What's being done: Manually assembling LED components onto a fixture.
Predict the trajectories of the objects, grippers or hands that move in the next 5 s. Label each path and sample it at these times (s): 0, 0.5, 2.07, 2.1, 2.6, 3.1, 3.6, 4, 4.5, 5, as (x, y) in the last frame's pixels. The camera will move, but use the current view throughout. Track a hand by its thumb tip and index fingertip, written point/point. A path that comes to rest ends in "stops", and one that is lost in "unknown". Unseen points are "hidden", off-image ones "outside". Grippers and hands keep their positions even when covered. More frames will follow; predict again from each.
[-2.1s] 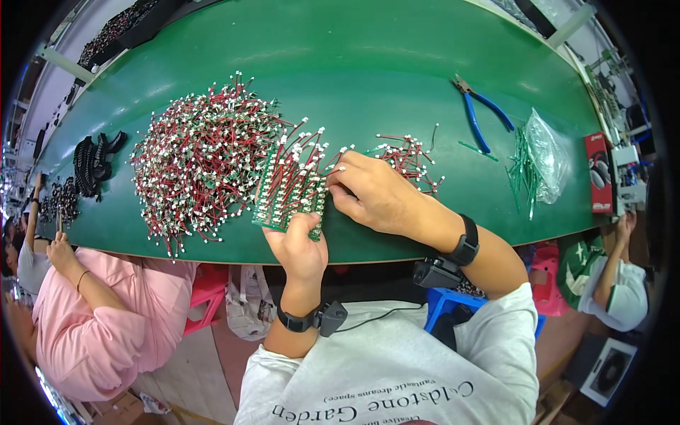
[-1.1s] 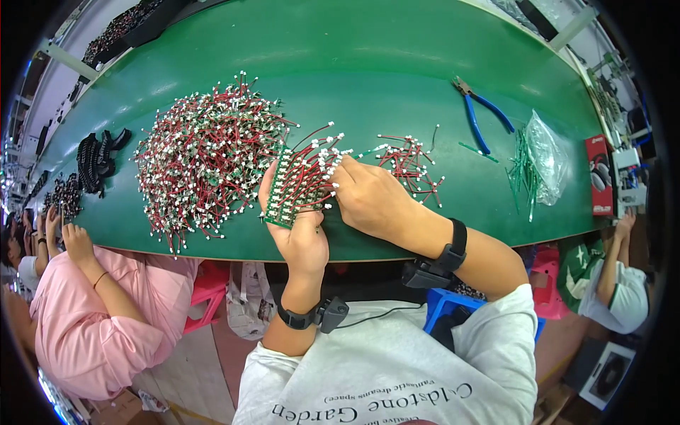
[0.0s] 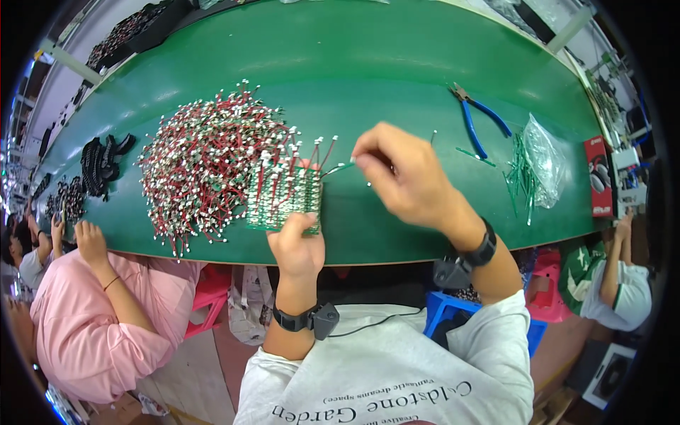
green circuit board panel with wires: (285, 198) (297, 192) (301, 188) (297, 190) (289, 193) (288, 194) (287, 194) (287, 194) (293, 195) (308, 192)
red wire with white connectors: (354, 160) (327, 180) (327, 180) (327, 180) hidden hidden hidden hidden hidden hidden
red wire with white connectors: hidden hidden hidden hidden hidden (390, 147) (376, 150) (337, 193) (326, 186) (340, 194)
left hand: (310, 217)/(287, 165) (324, 212)/(304, 178) (324, 215)/(311, 174) (322, 215)/(304, 169) (314, 217)/(286, 163) (313, 217)/(285, 164) (312, 215)/(287, 164) (313, 214)/(293, 165) (319, 214)/(297, 171) (329, 207)/(325, 189)
right hand: (363, 160)/(363, 154) (333, 190)/(333, 178) (344, 181)/(344, 171) (348, 175)/(347, 164) (392, 153)/(392, 147) (393, 145)/(386, 140) (379, 151)/(370, 151) (341, 197)/(339, 190) (336, 195)/(336, 187) (340, 199)/(343, 191)

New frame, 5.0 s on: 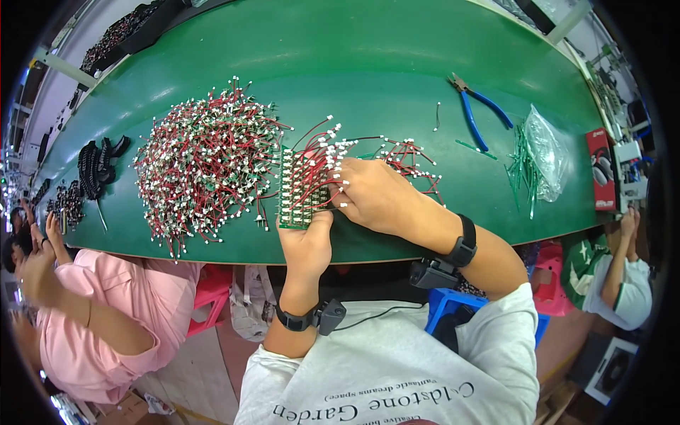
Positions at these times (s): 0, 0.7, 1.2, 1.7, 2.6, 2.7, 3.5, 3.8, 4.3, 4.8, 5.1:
green circuit board panel with wires: (303, 190) (296, 188) (285, 193) (282, 192) (293, 192) (294, 192) (294, 190) (278, 195) (280, 194) (286, 195) (289, 193)
red and black wire with white connectors: (364, 138) (364, 138) (364, 138) (364, 138) (364, 138) (364, 138) (364, 138) (353, 151) (334, 172) (324, 179) (326, 178)
red wire with white connectors: hidden hidden (384, 142) (377, 128) (325, 187) (325, 187) hidden hidden hidden hidden hidden
left hand: (324, 205)/(320, 187) (318, 204)/(307, 177) (312, 215)/(289, 165) (311, 214)/(282, 163) (321, 207)/(308, 183) (321, 207)/(308, 184) (318, 210)/(304, 175) (305, 213)/(278, 164) (308, 212)/(279, 164) (314, 206)/(291, 177) (314, 202)/(295, 180)
right hand: (336, 196)/(339, 187) (333, 188)/(336, 180) (391, 136)/(392, 132) (382, 130)/(381, 125) (324, 196)/(327, 185) (324, 196)/(327, 185) (326, 190)/(325, 178) (349, 138)/(352, 130) (341, 175)/(339, 167) (328, 197)/(325, 186) (330, 198)/(328, 188)

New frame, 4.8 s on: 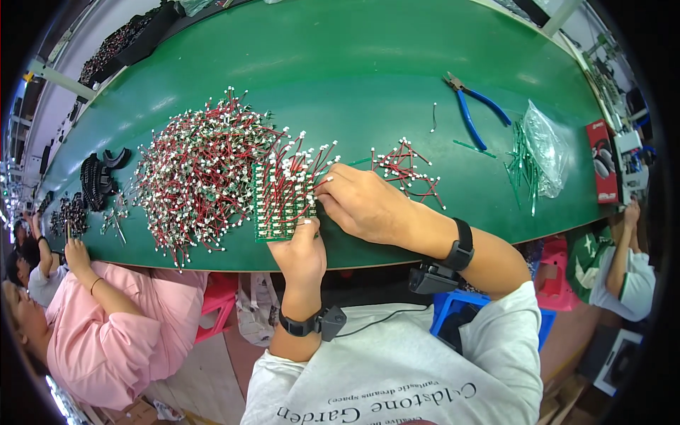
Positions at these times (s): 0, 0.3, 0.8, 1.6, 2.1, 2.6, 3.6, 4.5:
red wire with white connectors: hidden hidden hidden hidden (380, 157) (376, 142) (337, 180) (320, 205)
left hand: (313, 213)/(289, 185) (313, 208)/(294, 188) (311, 206)/(294, 185) (304, 222)/(276, 176) (306, 226)/(280, 174) (304, 226)/(278, 173) (305, 223)/(278, 174) (321, 230)/(312, 192)
right hand: (327, 203)/(323, 193) (329, 204)/(327, 195) (331, 207)/(333, 200) (343, 173)/(348, 166) (389, 159)/(385, 153) (392, 138)/(386, 136) (349, 181)/(346, 176) (325, 214)/(330, 208)

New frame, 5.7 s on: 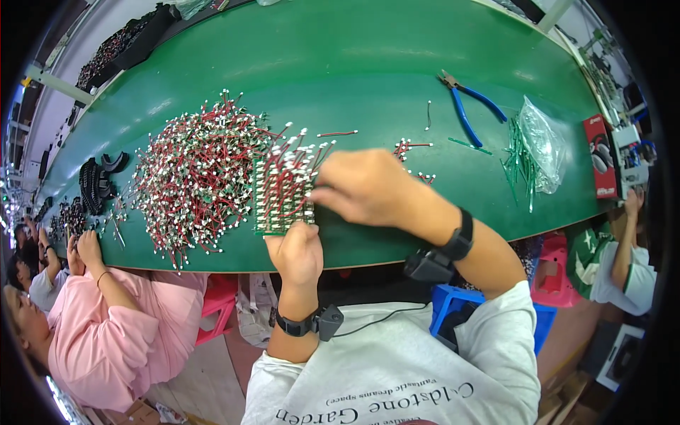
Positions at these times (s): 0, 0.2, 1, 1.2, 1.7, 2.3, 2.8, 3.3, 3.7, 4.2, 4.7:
red wire with white connectors: hidden hidden (370, 137) (359, 158) (317, 208) (315, 200) (314, 202) (313, 203) hidden hidden hidden
left hand: (315, 225)/(292, 180) (306, 228)/(270, 177) (303, 230)/(267, 176) (306, 227)/(275, 176) (309, 229)/(284, 184) (315, 227)/(297, 187) (312, 222)/(296, 187) (311, 235)/(295, 190) (305, 227)/(274, 172) stops
right hand: (334, 182)/(335, 176) (382, 145)/(389, 134) (373, 146)/(368, 141) (359, 161)/(352, 154) (330, 213)/(327, 205) (330, 210)/(331, 201) (330, 213)/(332, 205) (329, 208)/(327, 198) (371, 136)/(375, 131) (371, 127)/(378, 124) (364, 129)/(363, 120)

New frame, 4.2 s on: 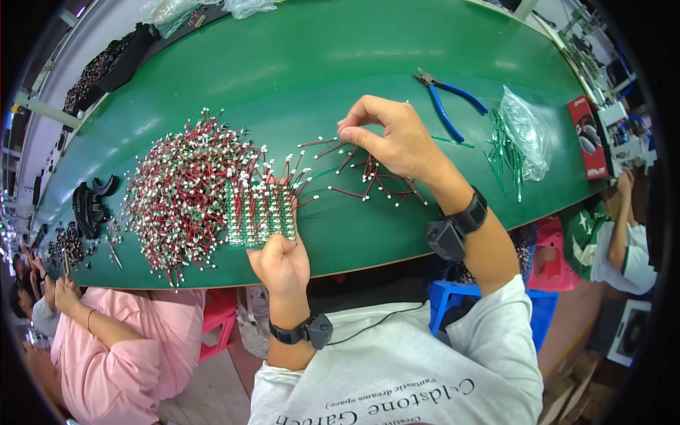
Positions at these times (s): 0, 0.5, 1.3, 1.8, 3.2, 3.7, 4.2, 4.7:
green circuit board panel with wires: (261, 214) (260, 214) (259, 215) (270, 214) (282, 212) (283, 209) (268, 213) (274, 212)
red wire with white connectors: (318, 142) (318, 142) (301, 216) (293, 216) hidden hidden hidden hidden
left hand: (290, 241)/(255, 187) (289, 242)/(254, 188) (281, 244)/(252, 193) (292, 253)/(271, 203) (306, 245)/(298, 213) (307, 246)/(299, 210) (284, 242)/(257, 192) (297, 238)/(269, 191)
right hand: (347, 134)/(353, 130) (340, 136)/(338, 128) (315, 212)/(309, 206) (301, 221)/(304, 214) (308, 225)/(303, 215) (305, 221)/(304, 212) (349, 153)/(337, 141) (411, 123)/(411, 114)

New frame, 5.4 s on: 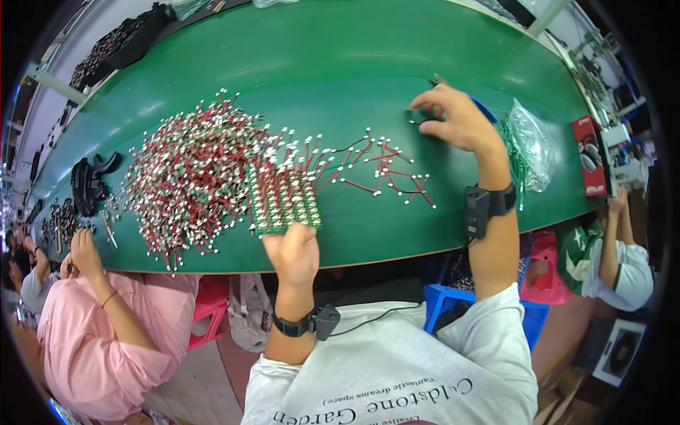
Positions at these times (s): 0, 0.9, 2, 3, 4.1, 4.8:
black wire with white connectors: (421, 121) (394, 112) (316, 193) (309, 208) hidden hidden
red wire with white connectors: (359, 186) (359, 186) hidden hidden (341, 179) (329, 199)
left hand: (310, 226)/(285, 180) (304, 229)/(284, 185) (315, 233)/(308, 191) (317, 237)/(316, 215) (292, 233)/(259, 182) (298, 232)/(270, 182)
right hand: (428, 122)/(423, 106) (382, 119)/(378, 113) (318, 210)/(322, 198) (321, 219)/(319, 210) (340, 174)/(334, 164) (327, 204)/(325, 198)

